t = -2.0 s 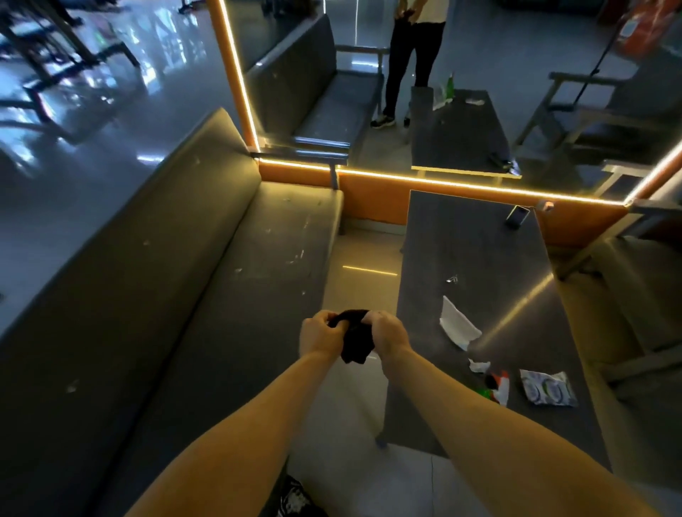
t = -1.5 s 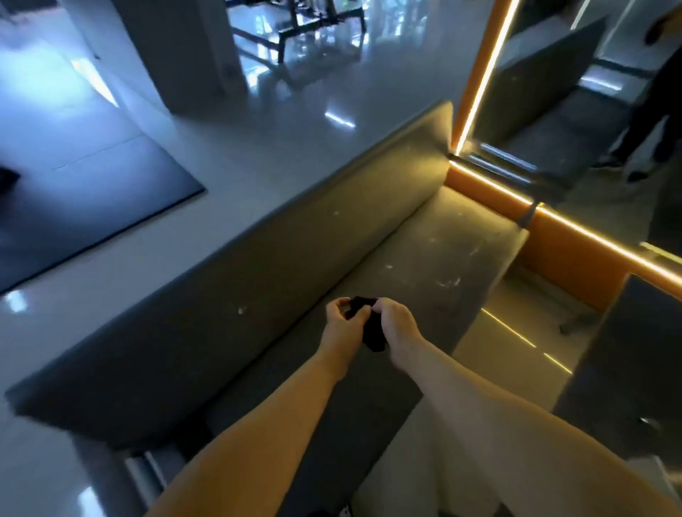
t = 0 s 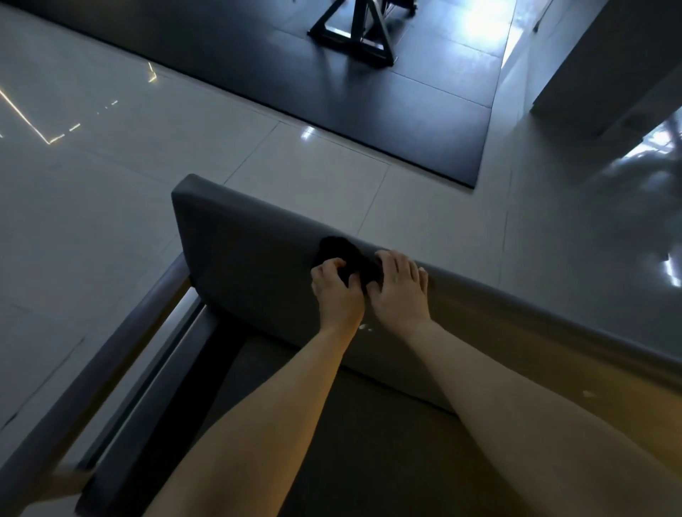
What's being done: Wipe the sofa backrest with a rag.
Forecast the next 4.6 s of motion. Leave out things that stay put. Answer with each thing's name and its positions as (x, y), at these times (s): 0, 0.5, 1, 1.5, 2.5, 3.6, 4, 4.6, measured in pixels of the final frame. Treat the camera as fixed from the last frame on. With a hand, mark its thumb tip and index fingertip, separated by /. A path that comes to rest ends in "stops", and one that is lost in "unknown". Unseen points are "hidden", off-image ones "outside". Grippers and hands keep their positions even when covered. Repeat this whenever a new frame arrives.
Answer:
dark cleaning rag: (346, 259) (338, 285) (338, 280) (307, 315) (294, 326) (342, 331) (389, 323) (420, 268)
left hand: (354, 272)/(346, 262) (345, 293)/(330, 283) (346, 290)/(335, 277) (317, 320)/(304, 310) (296, 333)/(288, 327) (337, 339)/(341, 328) (342, 307)/(337, 267) (352, 284)/(361, 241)
right hand: (371, 282)/(378, 256) (378, 290)/(381, 252) (365, 304)/(363, 290) (349, 300)/(357, 323) (318, 324)/(321, 343) (338, 338)/(345, 329) (400, 316)/(408, 312) (416, 290)/(423, 262)

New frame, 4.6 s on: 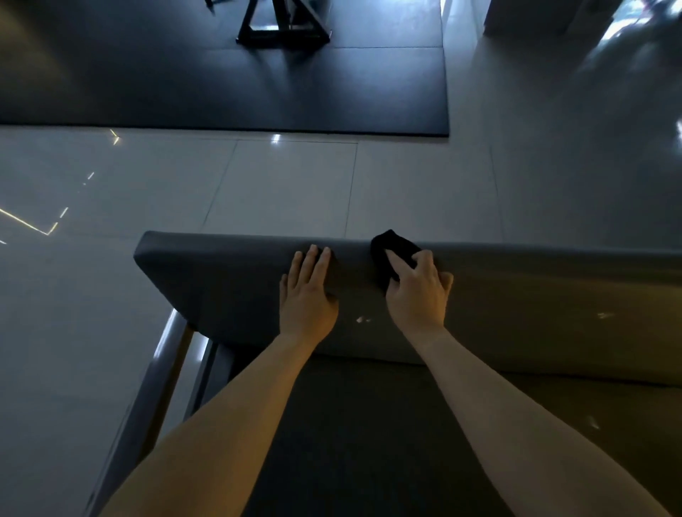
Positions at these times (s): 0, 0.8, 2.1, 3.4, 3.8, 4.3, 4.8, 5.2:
dark cleaning rag: (391, 255) (251, 239) (297, 238) (354, 247) (349, 346) (367, 307) (360, 324) (366, 311)
left hand: (330, 293)/(323, 247) (243, 268)/(243, 235) (234, 275)/(241, 234) (276, 295)/(288, 245) (304, 322)/(321, 281) (321, 345)/(336, 305) stops
right hand: (394, 278)/(393, 247) (244, 253)/(245, 234) (304, 261)/(297, 233) (340, 274)/(351, 242) (358, 331)/(369, 331) (368, 309)/(380, 304) (361, 332)/(379, 324) (366, 313)/(378, 307)

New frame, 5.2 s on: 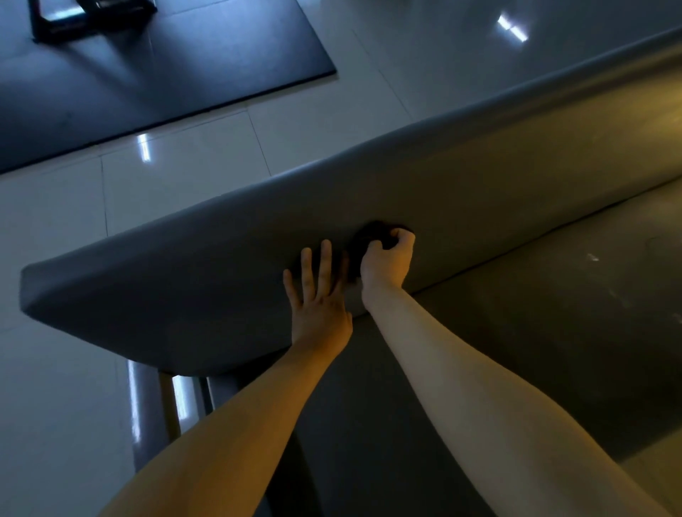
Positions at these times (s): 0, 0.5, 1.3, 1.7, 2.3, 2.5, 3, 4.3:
dark cleaning rag: (375, 241) (367, 270) (373, 209) (342, 167) (331, 160) (359, 151) (507, 101) (539, 99)
left hand: (346, 303)/(341, 252) (345, 305)/(341, 254) (328, 213)/(315, 166) (327, 200)/(316, 158) (326, 192)/(310, 158) (334, 175)/(324, 148) (401, 163)/(391, 133) (465, 153)/(464, 105)
right hand: (376, 244)/(388, 229) (374, 267)/(378, 252) (376, 210)/(385, 191) (358, 157)/(352, 139) (335, 181)/(317, 146) (365, 172)/(346, 146) (502, 136)/(493, 91) (547, 128)/(550, 70)

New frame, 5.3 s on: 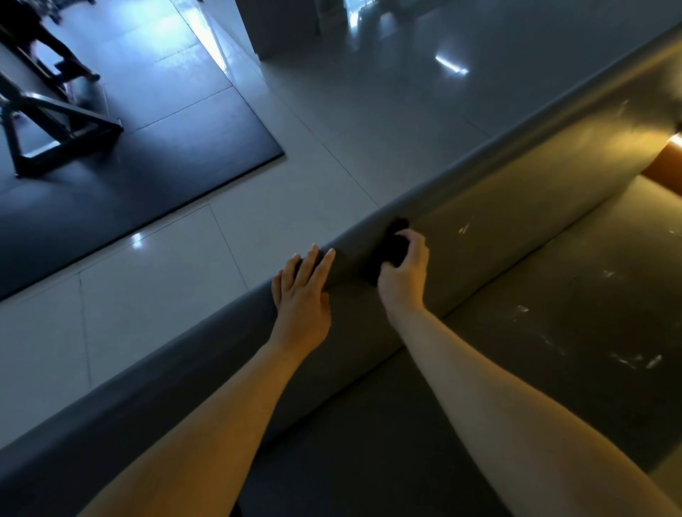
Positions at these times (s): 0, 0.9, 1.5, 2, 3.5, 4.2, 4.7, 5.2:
dark cleaning rag: (391, 248) (362, 289) (414, 265) (329, 333) (439, 301) (408, 349) (422, 334) (383, 383)
left hand: (320, 293)/(326, 248) (312, 325)/(323, 271) (307, 325)/(323, 273) (311, 318)/(322, 276) (345, 365)/(354, 328) (369, 392)/(375, 355) (377, 393)/(377, 355) (396, 388)/(392, 373)
right hand: (388, 265)/(395, 232) (363, 299)/(367, 271) (411, 277)/(423, 252) (311, 343)/(314, 329) (440, 310)/(445, 294) (412, 343)/(416, 333) (418, 338)/(433, 326) (384, 376)/(383, 367)

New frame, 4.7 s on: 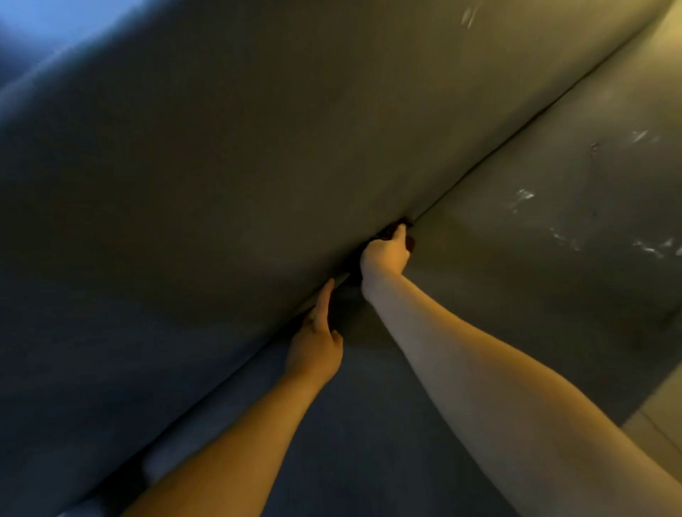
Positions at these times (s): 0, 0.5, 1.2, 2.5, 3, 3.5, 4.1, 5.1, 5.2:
dark cleaning rag: (392, 240) (338, 315) outside hidden outside (560, 226) (479, 194) (506, 251) (516, 261)
left hand: (332, 328)/(328, 277) (356, 322)/(351, 300) outside/(426, 449) unknown
right hand: (386, 247)/(406, 228) (338, 306)/(337, 292) outside/(574, 475) unknown

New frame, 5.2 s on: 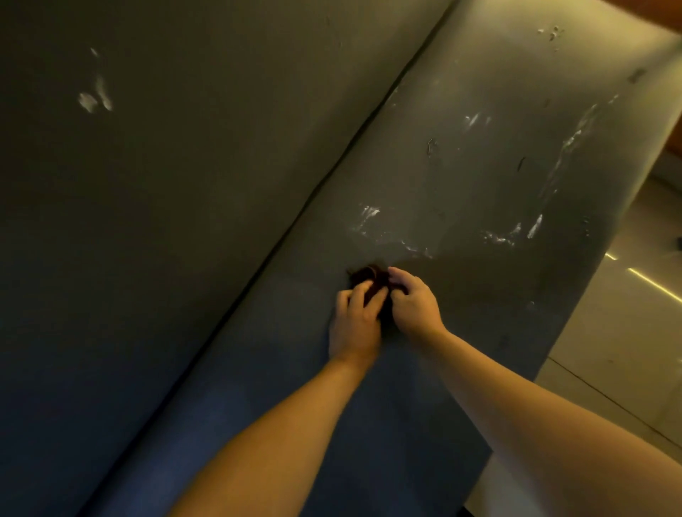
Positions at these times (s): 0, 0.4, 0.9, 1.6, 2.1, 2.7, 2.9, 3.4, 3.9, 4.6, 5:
dark cleaning rag: (374, 286) (315, 227) (404, 297) (427, 275) (340, 199) (488, 292) (516, 305) (540, 284) (499, 340) (533, 335) (512, 349)
left hand: (375, 319)/(385, 290) (322, 250)/(320, 221) (403, 319)/(413, 301) (433, 314)/(440, 286) (349, 221)/(344, 193) (500, 333)/(507, 301) (506, 301)/(507, 284) (476, 354)/(472, 309) (470, 357)/(462, 305) (466, 354)/(460, 306) (462, 350)/(457, 305)
right hand: (397, 292)/(389, 270) (403, 293)/(400, 270) (428, 297)/(419, 278) (460, 286)/(452, 273) (440, 282)/(432, 271) (541, 318)/(531, 309) (516, 323)/(535, 289) (527, 295)/(540, 271) (505, 372)/(497, 337) (539, 355)/(532, 331) (517, 370)/(510, 345)

